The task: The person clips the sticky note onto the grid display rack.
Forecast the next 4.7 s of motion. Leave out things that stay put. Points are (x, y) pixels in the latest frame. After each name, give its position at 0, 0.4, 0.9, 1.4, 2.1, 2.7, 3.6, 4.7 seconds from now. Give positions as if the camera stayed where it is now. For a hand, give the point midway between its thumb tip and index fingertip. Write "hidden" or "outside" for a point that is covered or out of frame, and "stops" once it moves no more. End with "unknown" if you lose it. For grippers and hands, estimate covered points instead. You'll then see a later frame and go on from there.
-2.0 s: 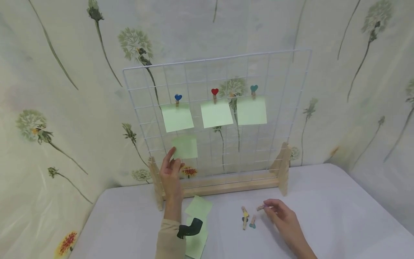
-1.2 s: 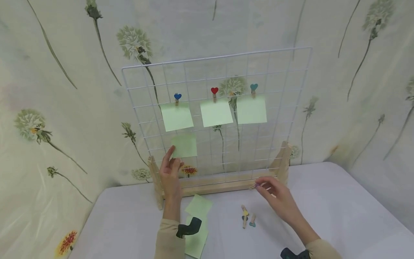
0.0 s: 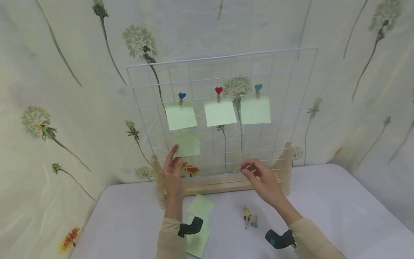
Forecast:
wooden clip with purple heart: (239, 169) (235, 166) (229, 162) (223, 161) (215, 155) (207, 151) (198, 145) (195, 132)
right hand: (248, 168) (243, 164) (238, 159) (233, 157) (226, 154) (221, 151) (208, 144) (205, 131)

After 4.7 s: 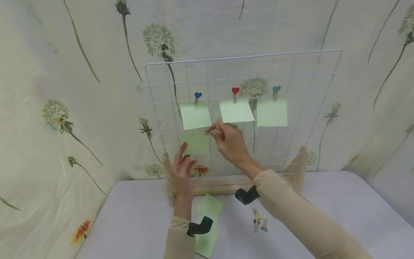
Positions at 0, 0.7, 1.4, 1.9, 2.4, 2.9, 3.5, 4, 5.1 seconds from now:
right hand: (219, 132) (219, 130) (220, 130) (219, 129) (217, 128) (215, 129) (220, 133) (225, 143) (241, 160)

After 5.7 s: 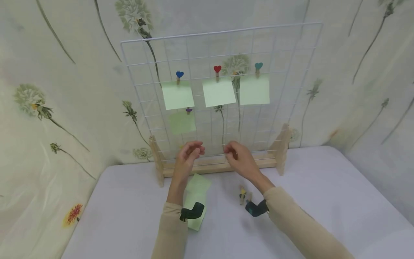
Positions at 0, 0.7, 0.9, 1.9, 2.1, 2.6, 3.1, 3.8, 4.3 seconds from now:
left hand: (209, 145) (213, 153) (213, 155) (206, 165) (204, 167) (201, 172) (199, 175) stops
right hand: (234, 152) (241, 161) (244, 165) (251, 171) (253, 172) (257, 175) (259, 178) (261, 180) (262, 184)

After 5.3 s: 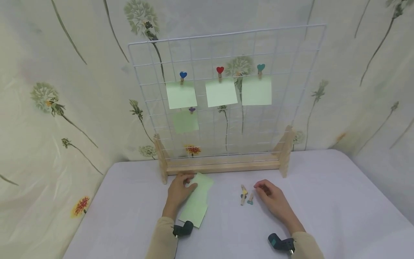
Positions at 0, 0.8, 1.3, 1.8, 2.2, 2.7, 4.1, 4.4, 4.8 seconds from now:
light green sticky note: (202, 183) (202, 183) (202, 183) (202, 183) (202, 183) (202, 183) (199, 176) (199, 174) (202, 174)
wooden clip with teal heart: (251, 199) (251, 199) (251, 199) (251, 199) (251, 199) (249, 197) (250, 193) (250, 191) (252, 188)
left hand: (204, 178) (204, 179) (204, 179) (203, 177) (204, 177) (203, 178) (199, 170) stops
right hand: (262, 185) (262, 185) (262, 185) (261, 185) (258, 192) (255, 195) (257, 192) (258, 190) (259, 187)

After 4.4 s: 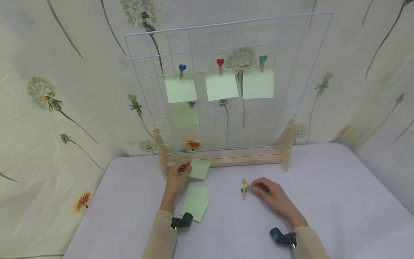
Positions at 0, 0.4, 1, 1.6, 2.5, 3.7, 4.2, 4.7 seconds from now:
light green sticky note: (200, 170) (202, 169) (205, 166) (207, 161) (210, 158) (212, 152) (213, 148) (214, 145)
wooden clip with teal heart: (251, 186) (253, 183) (259, 180) (259, 181) (256, 186) stops
left hand: (200, 164) (202, 163) (205, 163) (209, 160) (212, 157) (213, 151) (213, 147) (214, 146)
right hand: (259, 185) (260, 182) (264, 178) stops

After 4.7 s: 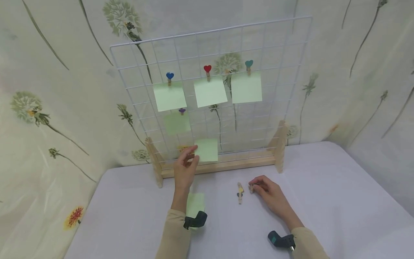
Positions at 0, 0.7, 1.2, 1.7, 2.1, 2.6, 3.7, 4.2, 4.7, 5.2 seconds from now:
light green sticky note: (206, 150) (208, 147) (209, 144) (212, 138) (211, 135) (211, 132) (212, 129) stops
wooden clip with teal heart: (251, 188) (253, 187) (254, 186) (253, 186) (252, 185) (251, 187) (252, 185) (250, 174) (243, 148) (236, 136)
left hand: (206, 151) (208, 148) (209, 146) (211, 142) (210, 139) (210, 137) (211, 134) (210, 133) stops
right hand: (259, 182) (258, 183) (259, 183) (258, 182) (257, 182) (258, 181) (260, 181) (259, 171) (251, 147) (244, 135)

